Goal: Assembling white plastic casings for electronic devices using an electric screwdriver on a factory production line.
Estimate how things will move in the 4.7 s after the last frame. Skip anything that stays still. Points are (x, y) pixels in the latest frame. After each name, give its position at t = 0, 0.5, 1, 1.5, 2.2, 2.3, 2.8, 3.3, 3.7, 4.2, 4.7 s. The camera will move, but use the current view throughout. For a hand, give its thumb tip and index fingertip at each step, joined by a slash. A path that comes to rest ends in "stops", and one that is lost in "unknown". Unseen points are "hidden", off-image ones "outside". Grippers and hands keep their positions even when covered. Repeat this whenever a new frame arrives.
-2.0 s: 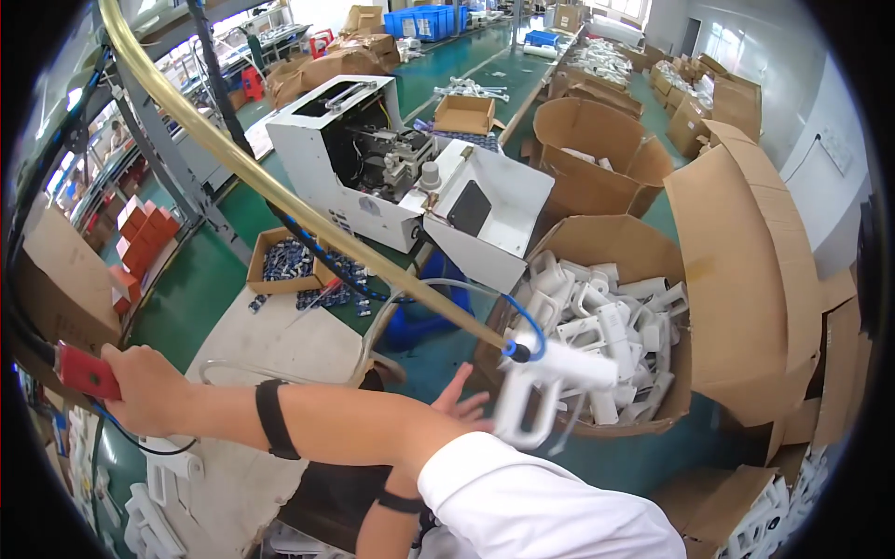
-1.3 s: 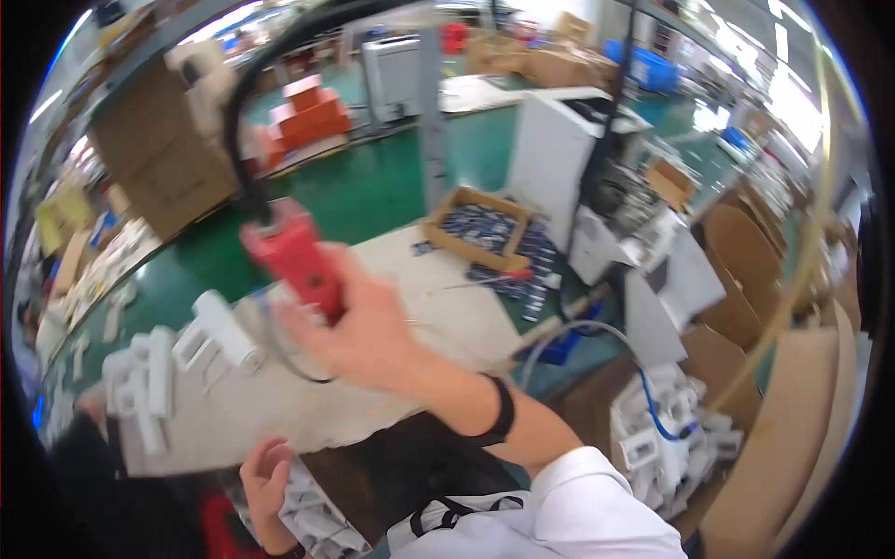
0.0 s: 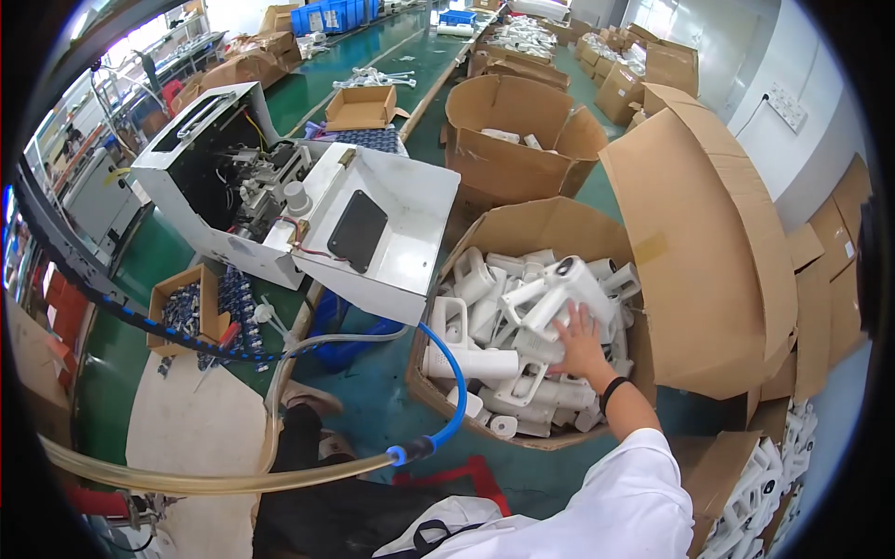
red electric screwdriver: (95, 502) (95, 502) (95, 502) (95, 502) (95, 502) (95, 502) (95, 502) (72, 424) hidden (67, 419) (79, 428)
white plastic casing: (146, 530) (146, 530) (146, 530) (146, 530) (146, 530) (146, 530) (148, 525) (160, 515) (180, 510) (195, 503) (195, 501)
left hand: outside outside outside outside outside outside (165, 558)/(147, 552) (192, 534)/(174, 534) (187, 488)/(163, 482) (207, 480)/(186, 470) (208, 480)/(185, 471)
right hand: (553, 372)/(555, 322) (558, 302)/(569, 278) (468, 395)/(468, 366) (498, 399)/(489, 366) (616, 298)/(620, 276) (591, 262)/(593, 245) unknown

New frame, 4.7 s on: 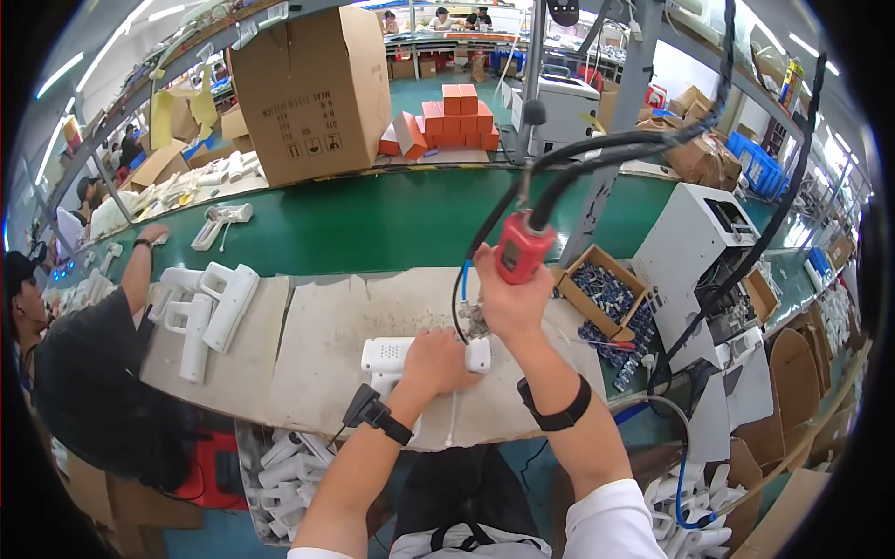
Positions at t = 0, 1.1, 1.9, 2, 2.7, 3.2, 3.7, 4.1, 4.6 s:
red electric screwdriver: (520, 254) (504, 225) (527, 237) (534, 237) (485, 272) (452, 228) (421, 248) (454, 259) (455, 265)
white plastic casing: (420, 359) (464, 366) (468, 360) (468, 358) (468, 363) (480, 356) stops
left hand: (476, 376)/(457, 345) (464, 398)/(436, 348) (476, 379)/(444, 337) (475, 378)/(447, 335) (470, 377)/(438, 335) (459, 384)/(418, 343) stops
right hand: (483, 245)/(490, 257) (456, 225)/(463, 241) (461, 240)/(471, 249) (473, 241)/(482, 248) (444, 276)/(454, 284) (408, 230)/(415, 246) (391, 250)/(401, 262) (403, 260)/(413, 270) (406, 272)/(413, 278)

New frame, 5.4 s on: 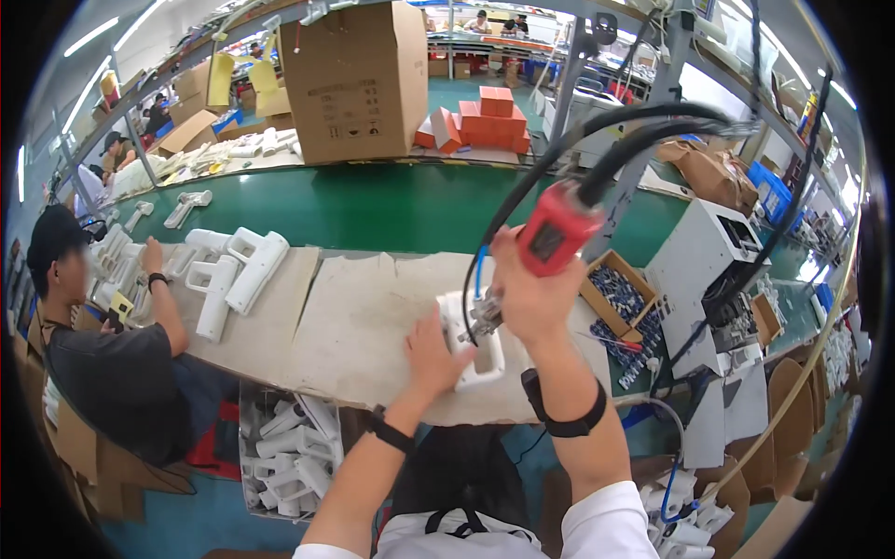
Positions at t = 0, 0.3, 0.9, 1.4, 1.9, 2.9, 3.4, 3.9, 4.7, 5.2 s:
red electric screwdriver: (555, 233) (580, 256) (573, 248) (476, 279) (604, 206) (689, 266) (716, 311) (694, 286) (701, 293) (701, 301)
white plastic casing: (475, 321) (469, 305) (463, 308) (472, 302) (410, 381) hidden hidden hidden hidden hidden
white plastic casing: (256, 268) (256, 268) (256, 268) (256, 268) (256, 268) (256, 268) (256, 268) (317, 265) (392, 299) (392, 299)
white plastic casing: (215, 292) (215, 292) (215, 292) (215, 292) (215, 292) (215, 292) (215, 292) (215, 292) (315, 302) (281, 292)
left hand: (474, 352)/(436, 308) (465, 337)/(428, 297) (461, 337)/(429, 299) (457, 338)/(428, 302) (366, 418)/(347, 367) (369, 395)/(368, 377) (249, 317)/(227, 288) (310, 313)/(294, 287) (295, 348)/(283, 304) (300, 336)/(269, 304)
right hand: (494, 235)/(498, 244) (526, 253)/(531, 263) (505, 250)/(508, 262) (438, 285)/(445, 290) (583, 209)/(590, 200) (639, 264)/(639, 272) (668, 295)/(673, 296) (658, 276)/(656, 272) (657, 286)/(658, 284) (655, 293)/(656, 287)

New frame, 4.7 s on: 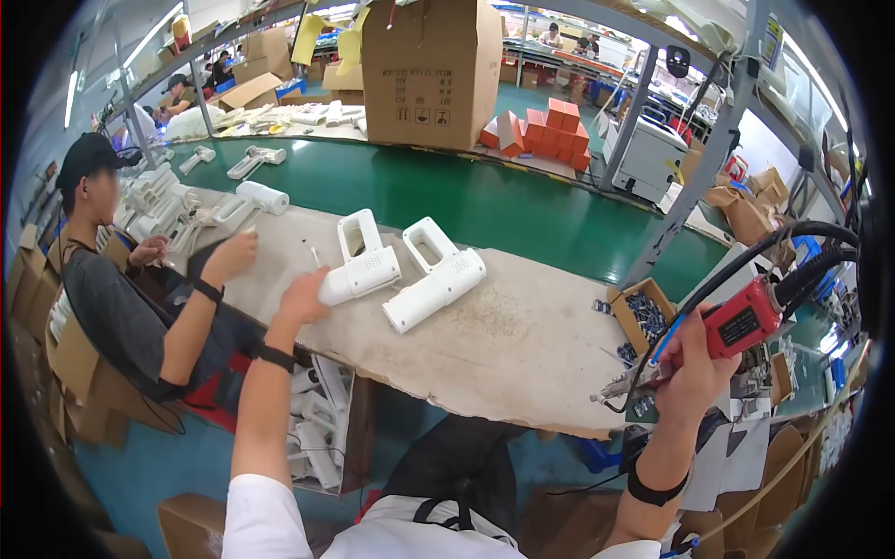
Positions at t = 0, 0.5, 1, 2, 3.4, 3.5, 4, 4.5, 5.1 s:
red electric screwdriver: (734, 321) (733, 328) (730, 328) (634, 268) (642, 235) (626, 233) (575, 240) (604, 261) (604, 214)
white plastic casing: (435, 284) (435, 284) (480, 309) (477, 351) (517, 356) (520, 356) (516, 357) (521, 352) (532, 351)
white plastic casing: (359, 270) (329, 253) (325, 261) stops
left hand: (329, 311)/(326, 267) (337, 300)/(312, 264) (486, 385)/(507, 332) (535, 375)/(519, 357) (506, 373)/(492, 333) (513, 372)/(499, 333) (516, 372)/(504, 328) (524, 362)/(516, 319) (516, 367)/(494, 317)
right hand: (696, 307)/(697, 307) (694, 313)/(695, 309) (685, 311)/(687, 313) (593, 255)/(594, 263) (597, 222)/(598, 234) (584, 223)/(584, 234) (549, 231)/(553, 243) (573, 250)/(572, 265) (562, 203)/(562, 218)

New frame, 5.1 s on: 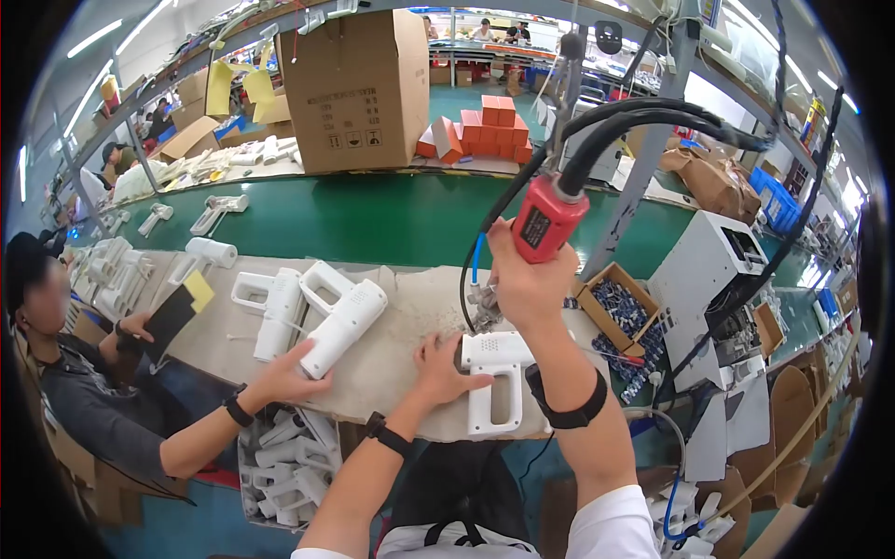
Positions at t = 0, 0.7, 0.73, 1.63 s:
red electric screwdriver: (544, 222) (523, 238) (533, 237) (552, 240)
right hand: (495, 221)/(499, 236) (475, 237)/(480, 249) (478, 237)/(483, 248) (495, 240)/(499, 256)

